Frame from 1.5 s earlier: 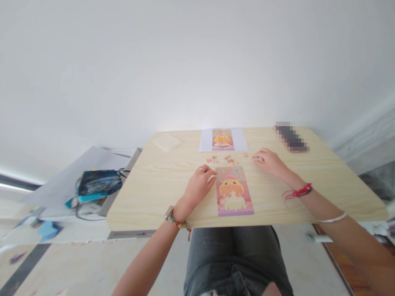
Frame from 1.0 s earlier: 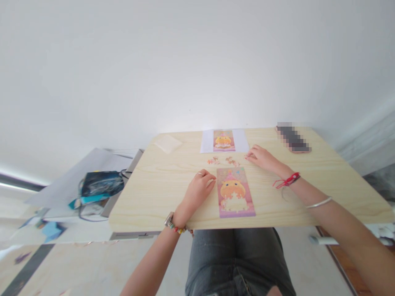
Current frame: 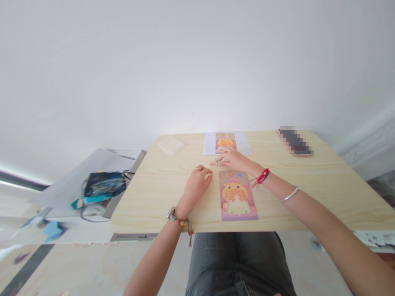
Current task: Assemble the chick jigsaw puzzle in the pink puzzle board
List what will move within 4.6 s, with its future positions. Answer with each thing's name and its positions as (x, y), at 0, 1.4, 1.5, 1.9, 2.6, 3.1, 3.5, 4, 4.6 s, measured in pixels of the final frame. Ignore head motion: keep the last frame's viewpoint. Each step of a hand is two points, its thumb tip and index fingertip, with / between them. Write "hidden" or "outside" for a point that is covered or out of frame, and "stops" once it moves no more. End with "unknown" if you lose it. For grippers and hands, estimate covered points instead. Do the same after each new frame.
pink and orange jigsaw piece: (212, 164) (224, 180) (225, 181) (235, 191) (235, 197) stops
left hand: (210, 175)/(213, 174) (222, 182)/(221, 187) (223, 183)/(223, 187) (232, 194)/(233, 192) (233, 199)/(232, 200) (234, 200)/(233, 201) (230, 198)/(232, 201) (231, 198)/(232, 203) (220, 188)/(221, 188)
right hand: (221, 163)/(219, 163) (231, 182)/(226, 182) (232, 184)/(229, 185) (239, 194)/(234, 191) (240, 200)/(238, 201) (240, 200)/(240, 203) (242, 201)/(241, 203) (240, 200)/(240, 203) (253, 166)/(248, 163)

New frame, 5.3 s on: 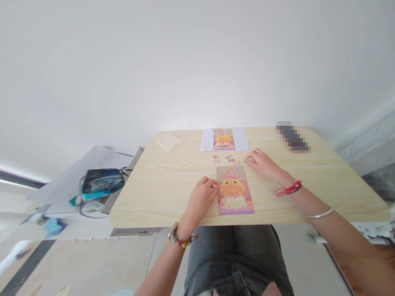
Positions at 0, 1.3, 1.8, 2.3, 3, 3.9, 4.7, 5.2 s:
pink and white jigsaw piece: (244, 160) hidden (246, 160) (243, 164) (234, 183) (234, 184) (233, 191) (236, 193)
left hand: (217, 186)/(219, 187) (208, 184)/(210, 183) (214, 184)/(216, 181) (219, 183)/(221, 181) (229, 187)/(234, 182) (234, 188)/(230, 184) (237, 198)/(237, 195) (240, 198)/(240, 195)
right hand: (247, 162)/(246, 161) (219, 161)/(218, 161) (248, 162)/(248, 161) (244, 165)/(245, 165) (244, 181)/(237, 182) (242, 191)/(237, 192) (241, 199)/(237, 195) (239, 201)/(240, 195)

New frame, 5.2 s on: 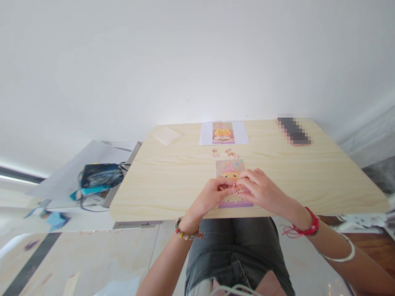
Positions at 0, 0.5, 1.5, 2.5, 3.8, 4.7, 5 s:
pale pink jigsaw piece: (236, 156) (236, 156) (236, 156) (236, 156) (234, 154) (245, 156) (248, 157)
left hand: (239, 192)/(240, 188) (238, 195)/(237, 193) (236, 193)/(235, 196) (235, 192)/(235, 195) (212, 181)/(214, 172) (213, 185)/(215, 177) (212, 185)/(214, 178)
right hand: (239, 194)/(239, 189) (241, 196)/(244, 193) (242, 193)/(240, 195) (247, 195)/(241, 192) (235, 154)/(232, 155) (246, 157)/(246, 159) (249, 157)/(249, 160)

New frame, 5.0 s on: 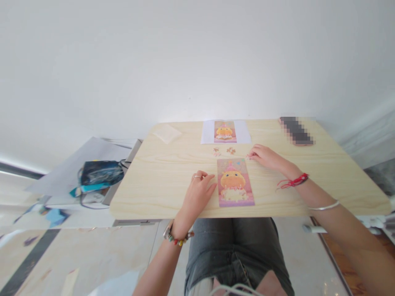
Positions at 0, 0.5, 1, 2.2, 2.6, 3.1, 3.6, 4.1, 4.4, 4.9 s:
pale pink jigsaw piece: (249, 156) (236, 186) (228, 191) (226, 192) (226, 192) (226, 192) hidden hidden hidden hidden
pink and cream jigsaw piece: (218, 154) (218, 154) (218, 154) (218, 154) (218, 154) (223, 155) (231, 190) (234, 193) stops
left hand: (213, 184)/(215, 177) (220, 190)/(222, 183) (222, 194)/(226, 190) (223, 192)/(226, 191) (216, 191)/(218, 188) (215, 191)/(218, 190) (225, 196)/(230, 192) (230, 199)/(234, 196) (230, 200)/(233, 196) (225, 192)/(229, 189)
right hand: (250, 157)/(250, 160) (238, 189)/(239, 193) (232, 191)/(234, 196) (238, 180)/(235, 184) (226, 155)/(223, 156) (224, 156)/(224, 158) (236, 190)/(239, 192) (238, 192)/(238, 194) (239, 194)/(239, 196) (245, 175)/(241, 178)

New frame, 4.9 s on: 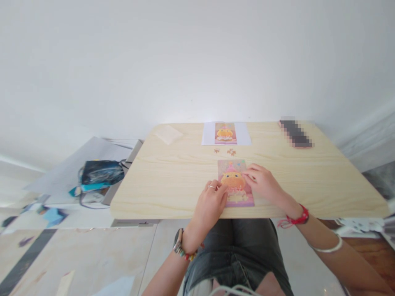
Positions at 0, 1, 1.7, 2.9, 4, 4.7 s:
orange and pink patterned jigsaw piece: (233, 153) (234, 155) (238, 160) (231, 173) (234, 188) (237, 191)
left hand: (226, 193)/(229, 190) (212, 187)/(216, 184) (213, 187)/(216, 184) (216, 184)/(218, 180) (229, 190)/(230, 189) (233, 194)/(234, 193)
right hand: (245, 176)/(241, 179) (237, 154)/(238, 157) (240, 160)/(240, 162) (234, 177)/(236, 178) (238, 191)/(237, 188) (243, 194)/(240, 192)

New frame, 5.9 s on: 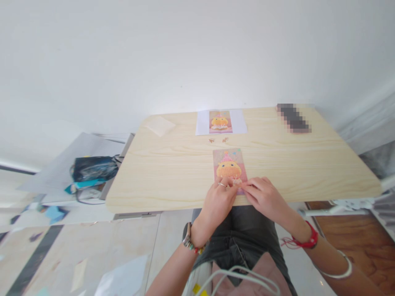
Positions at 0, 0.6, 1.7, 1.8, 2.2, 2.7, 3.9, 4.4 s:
dark pink and yellow jigsaw piece: (212, 141) (212, 141) (221, 163) (221, 165) (228, 166) (229, 168) (231, 174) (230, 180)
left hand: (236, 191)/(240, 191) (210, 172)/(212, 172) (214, 173)/(217, 170) (216, 173)/(220, 169) (224, 173)/(229, 166) (226, 172)/(227, 173) (227, 177)/(229, 177) (226, 181)/(227, 181)
right hand: (246, 191)/(241, 190) (231, 149)/(229, 152) (231, 165)/(230, 162) (232, 169)/(229, 165) (235, 168)/(229, 165) (234, 175)/(233, 172) (235, 177)/(235, 177) (234, 181)/(235, 182)

